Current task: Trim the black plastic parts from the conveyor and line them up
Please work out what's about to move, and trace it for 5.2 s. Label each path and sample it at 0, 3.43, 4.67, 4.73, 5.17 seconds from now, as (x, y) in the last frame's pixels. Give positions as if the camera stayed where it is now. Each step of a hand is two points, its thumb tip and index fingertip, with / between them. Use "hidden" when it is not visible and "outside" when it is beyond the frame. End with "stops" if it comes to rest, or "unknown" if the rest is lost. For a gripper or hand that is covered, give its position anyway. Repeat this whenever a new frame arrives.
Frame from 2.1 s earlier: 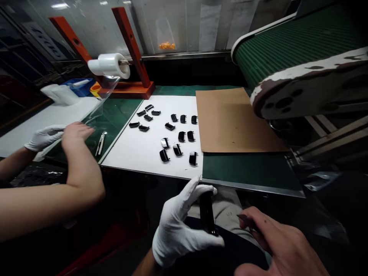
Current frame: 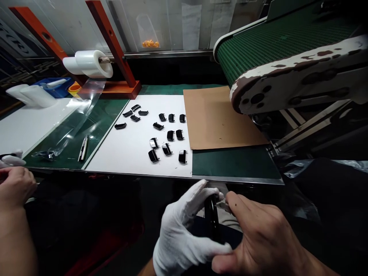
white-handled trimming knife: (224, 205) hidden hidden hidden (258, 237)
curved black plastic part: (212, 219) (136, 158) stops
curved black plastic part: hidden (263, 203) (237, 200) (236, 200) (233, 202)
curved black plastic part: hidden hidden (292, 209) (290, 207) (284, 207)
left hand: (232, 258)/(202, 183) (236, 184)/(262, 163) (260, 233)/(227, 163) (259, 232)/(228, 163) (255, 232)/(233, 163)

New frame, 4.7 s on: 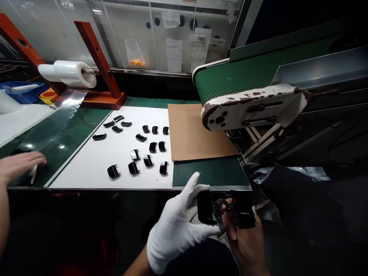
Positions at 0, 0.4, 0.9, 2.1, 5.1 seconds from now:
white-handled trimming knife: hidden (222, 240) (226, 249) (209, 260) (239, 218)
curved black plastic part: (205, 207) (202, 209) (200, 213) (203, 224) (190, 152)
curved black plastic part: (244, 209) (240, 209) (233, 214) (234, 221) (214, 215)
black plastic runner: (222, 207) (218, 207) (216, 210) (217, 218) (227, 209)
left hand: (222, 235)/(199, 174) (218, 235)/(200, 174) (214, 239)/(213, 185) (219, 253)/(206, 204) (228, 244)/(215, 186)
right hand: (228, 205)/(225, 204) (225, 210)/(220, 214) (231, 216)/(220, 218) (218, 221)/(212, 220) (226, 208)/(220, 216)

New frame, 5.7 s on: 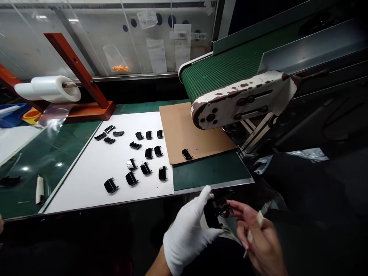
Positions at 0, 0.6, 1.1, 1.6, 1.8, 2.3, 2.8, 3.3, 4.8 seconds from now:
white-handled trimming knife: (256, 226) (234, 229) (227, 223) (242, 220) (251, 219) (226, 219) (223, 217) (221, 218) (222, 235)
curved black plastic part: (211, 213) (217, 236) (217, 225) (211, 215) (213, 221) (219, 238) (218, 238) (217, 235) (209, 225)
left hand: (224, 232)/(210, 185) (230, 254)/(211, 212) (217, 233)/(225, 212) (223, 231)/(205, 188) (227, 243)/(208, 191) (235, 267)/(215, 204) (233, 270)/(214, 204) (229, 257)/(213, 204) (224, 257)/(201, 196)
right hand: (237, 208)/(225, 204) (223, 221)/(219, 230) (224, 225)/(223, 224) unknown

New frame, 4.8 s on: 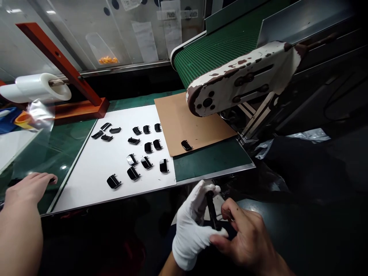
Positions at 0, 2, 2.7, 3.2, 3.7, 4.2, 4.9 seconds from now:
white-handled trimming knife: (225, 219) hidden (222, 187) (218, 186) (216, 186) (213, 185) (215, 192)
curved black plastic part: (186, 145) (193, 158) (215, 205) (212, 199) (209, 194) (205, 189) (202, 187)
curved black plastic part: (212, 210) (120, 150) stops
left hand: (228, 239)/(203, 184) (199, 167)/(183, 141) (234, 230)/(202, 167) (228, 219)/(199, 169) (121, 189)/(126, 181) (135, 192)/(128, 173) (101, 186)/(84, 192)

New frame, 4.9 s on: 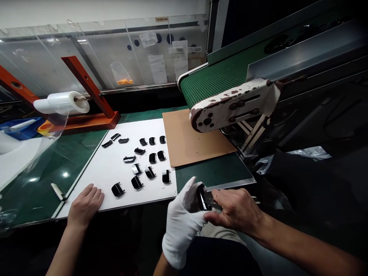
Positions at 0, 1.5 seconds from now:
white-handled trimming knife: (214, 202) (229, 213)
curved black plastic part: (203, 199) (211, 210)
left hand: (110, 191)/(95, 196) (220, 228)/(203, 183)
right hand: (206, 219)/(217, 207) (236, 236)/(216, 213)

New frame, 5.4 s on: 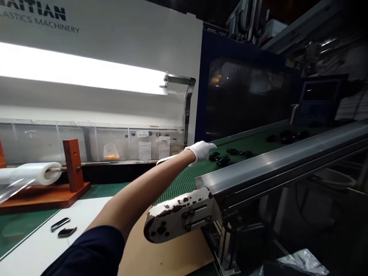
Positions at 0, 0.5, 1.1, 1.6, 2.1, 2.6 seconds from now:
pair of black plastic parts on runner: (219, 159) (218, 154) outside outside outside outside

